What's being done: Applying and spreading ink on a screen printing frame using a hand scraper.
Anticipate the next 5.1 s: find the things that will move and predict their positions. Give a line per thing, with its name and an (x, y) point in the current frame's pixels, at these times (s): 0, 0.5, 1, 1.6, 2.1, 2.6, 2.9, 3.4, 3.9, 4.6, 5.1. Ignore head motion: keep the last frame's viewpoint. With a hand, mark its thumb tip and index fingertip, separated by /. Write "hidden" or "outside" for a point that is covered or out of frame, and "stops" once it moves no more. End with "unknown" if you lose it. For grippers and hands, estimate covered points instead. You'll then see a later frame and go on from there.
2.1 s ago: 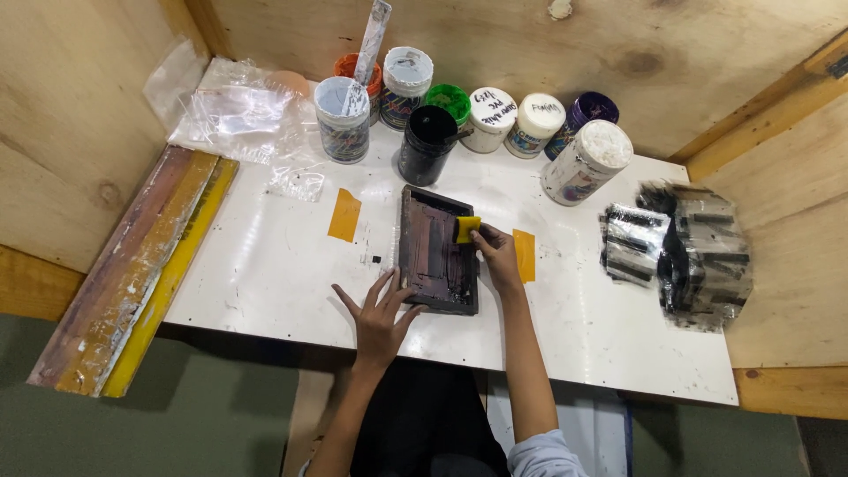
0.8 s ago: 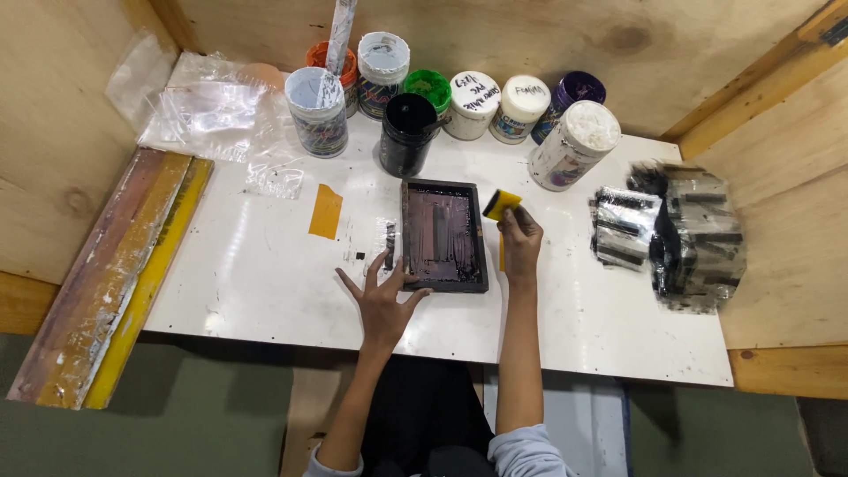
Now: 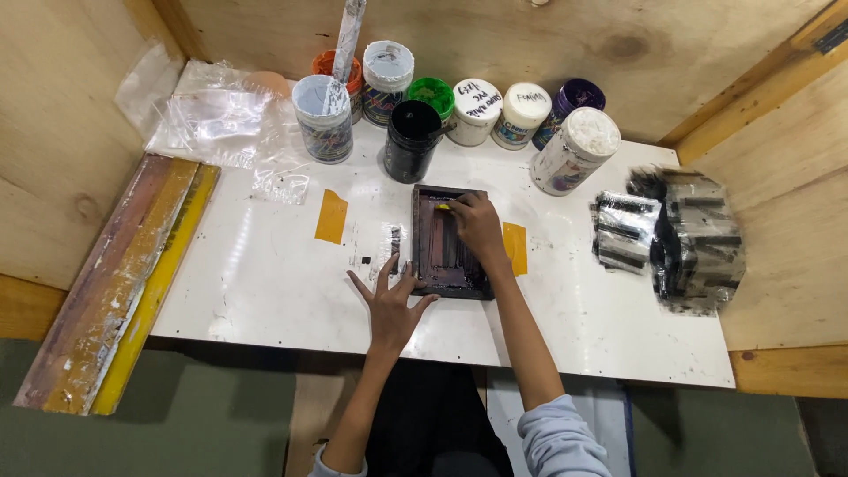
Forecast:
small black screen printing frame: (450, 242) (451, 240) (451, 240) (452, 242) (452, 240) (453, 241) (455, 243) (457, 245) (457, 251) (262, 262) (278, 260)
small yellow hand scraper: (444, 207) (444, 230) (441, 267) (446, 204) (444, 256) (487, 243) (520, 239) (521, 241) (546, 242) (546, 242) (333, 283)
left hand: (433, 294)/(423, 285) (433, 293)/(422, 285) (433, 293)/(421, 285) (434, 294)/(421, 286) (433, 292)/(422, 284) (436, 293)/(427, 281) (437, 293)/(430, 281) (435, 296)/(433, 282) (423, 305)/(414, 293) (256, 331)/(236, 326) (268, 325)/(248, 326)
right hand: (453, 208)/(448, 205) (456, 237)/(444, 231) (457, 277)/(441, 268) (455, 206)/(452, 202) (459, 264)/(447, 256) (487, 249)/(487, 243) (522, 246)/(522, 237) (522, 249)/(526, 239) (542, 251)/(546, 243) (540, 256)/(546, 247) (342, 293)/(343, 278)

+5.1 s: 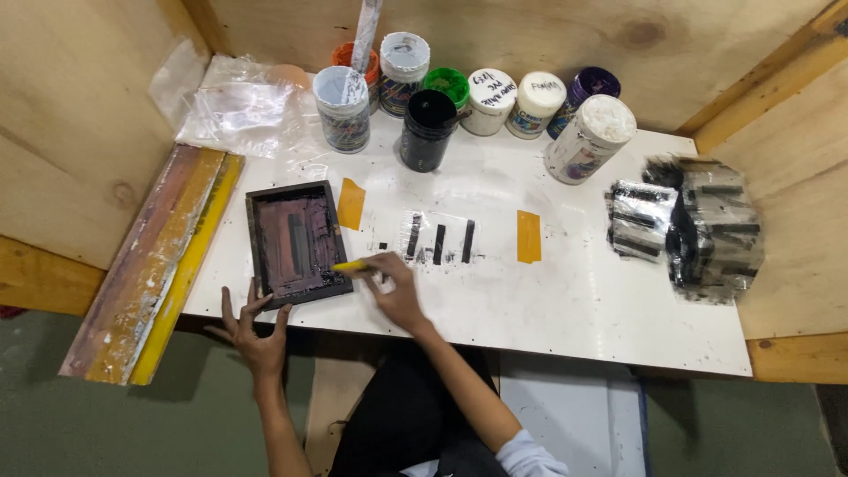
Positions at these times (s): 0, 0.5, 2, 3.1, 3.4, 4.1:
small yellow hand scraper: (351, 266) (308, 287) stops
clear plastic sheet with black stripes: (440, 241) (440, 241) (441, 229) (448, 221) (444, 213) (546, 179)
left hand: (290, 306)/(271, 306) (289, 303)/(274, 301) (418, 216)/(403, 190) (412, 213)/(417, 205) (401, 206)/(405, 200) (403, 203)/(402, 192)
right hand: (359, 276)/(360, 261) (316, 297)/(302, 286) (462, 223)/(475, 201) (469, 213)/(473, 203) (484, 205)/(476, 195) (574, 209)/(571, 201)

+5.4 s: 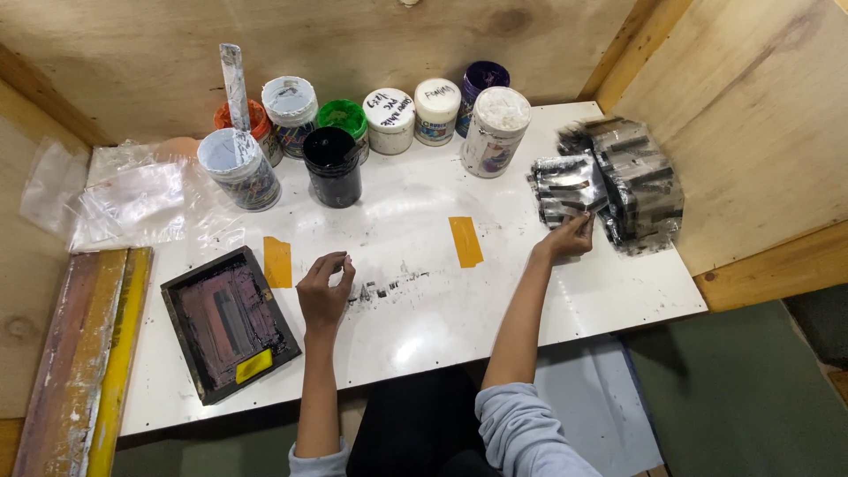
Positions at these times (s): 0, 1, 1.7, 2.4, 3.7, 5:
blank clear plastic sheet: hidden hidden hidden hidden (201, 232) (385, 239)
left hand: (346, 257)/(346, 263) (348, 258)/(348, 263) (346, 259)/(347, 264) (346, 260)/(347, 263) (180, 246)/(181, 235) (355, 246)/(332, 238)
right hand: (586, 211)/(589, 209) (583, 221)/(587, 220) (582, 223)/(585, 224) (579, 218)/(584, 217) (589, 213)/(598, 216) (434, 213)/(417, 196)

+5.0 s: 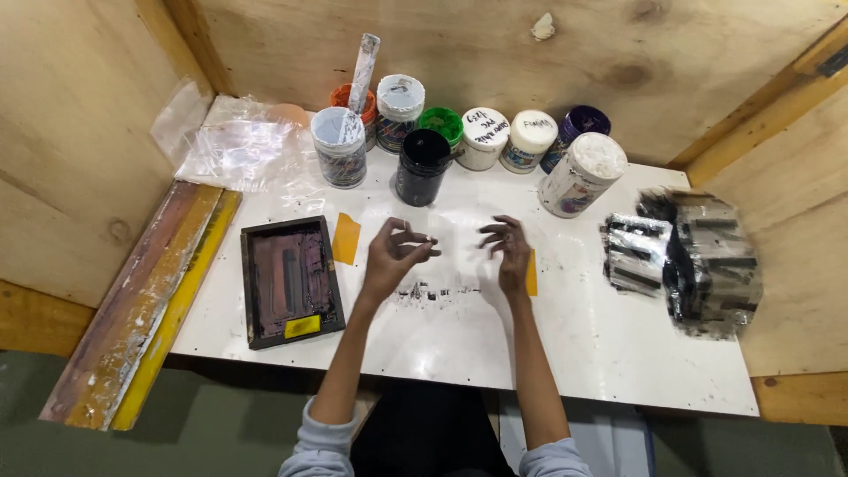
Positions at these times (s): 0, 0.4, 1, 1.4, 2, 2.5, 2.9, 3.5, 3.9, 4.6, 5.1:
small black screen printing frame: (292, 281) (292, 281) (292, 281) (292, 281) (292, 280) (342, 269) (396, 262) (403, 263) stops
small yellow hand scraper: (302, 326) (302, 326) (302, 326) (302, 326) (302, 326) (349, 324) (400, 308) (411, 307) (411, 307) (411, 307) (414, 292)
blank clear plastic sheet: (457, 248) (444, 256) (435, 264) (434, 261) (423, 262) (422, 262) (448, 263) (453, 265) (454, 264) (457, 255) (457, 255)
left hand: (431, 246)/(411, 233) (426, 243)/(418, 236) (409, 252)/(403, 239) (408, 247)/(403, 228) (279, 352)/(252, 333) (322, 340)/(305, 328) (374, 316)/(361, 308) (383, 315)/(371, 305) stops
right hand: (511, 236)/(495, 216) (467, 249)/(476, 220) (460, 262)/(458, 243) (459, 261)/(462, 249) (456, 259)/(462, 243) (442, 269)/(445, 254) (454, 261)/(450, 249) (457, 258)/(450, 245) (456, 257)/(451, 243) (415, 321)/(418, 294) (416, 300)/(417, 287)

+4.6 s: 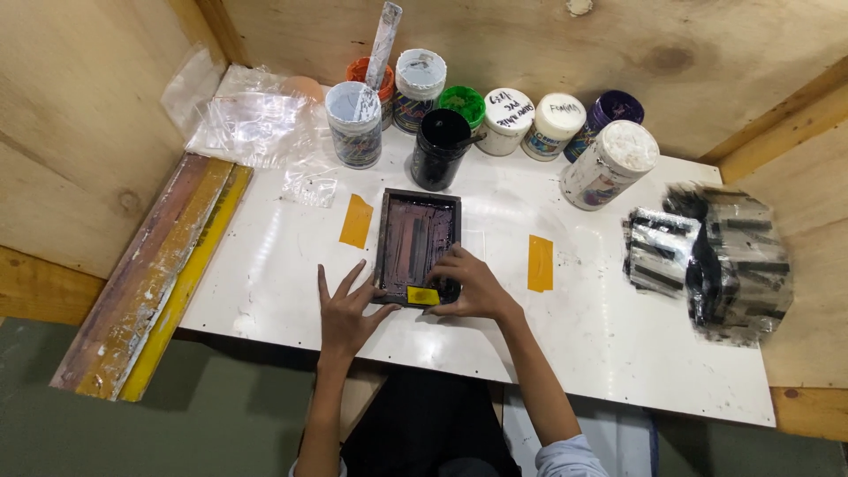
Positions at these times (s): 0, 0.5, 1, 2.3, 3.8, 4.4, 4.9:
small yellow hand scraper: (423, 295) (426, 280) (436, 279) (428, 272) (416, 266) (438, 220) (435, 211)
left hand: (398, 304)/(385, 293) (399, 304)/(385, 294) (400, 305)/(384, 293) (433, 303)/(381, 242) stops
right hand: (426, 311)/(431, 283) (428, 289)/(429, 276) (438, 278)/(439, 271) (434, 275)/(436, 260) (420, 271)/(426, 252) (438, 222)/(447, 217) (437, 214)/(440, 211)

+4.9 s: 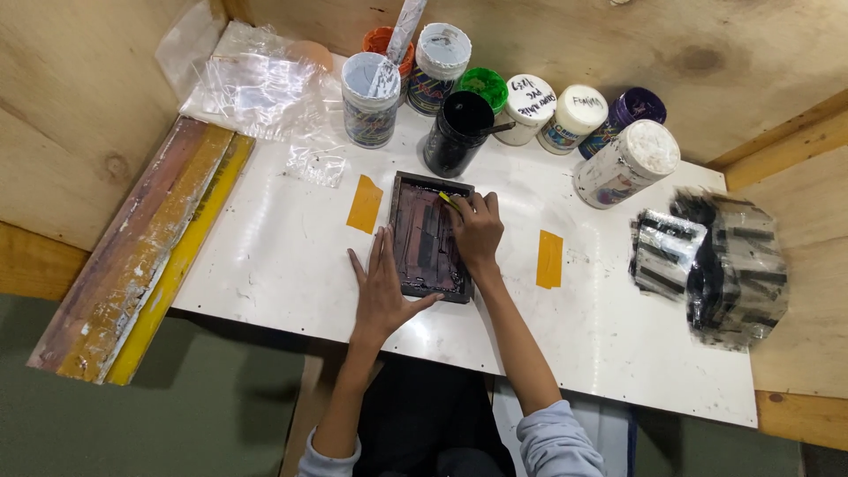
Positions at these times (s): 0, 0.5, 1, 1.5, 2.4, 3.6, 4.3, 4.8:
small yellow hand scraper: (449, 200) (438, 212) (422, 252) (429, 205) (412, 253) (431, 216) (428, 254) (422, 265)
right hand: (451, 203)/(455, 201) (443, 218)/(445, 214) (434, 257)/(429, 253) (437, 212)/(439, 204) (425, 262)/(420, 254) (442, 225)/(435, 217) (439, 262)/(430, 256) (436, 274)/(428, 267)

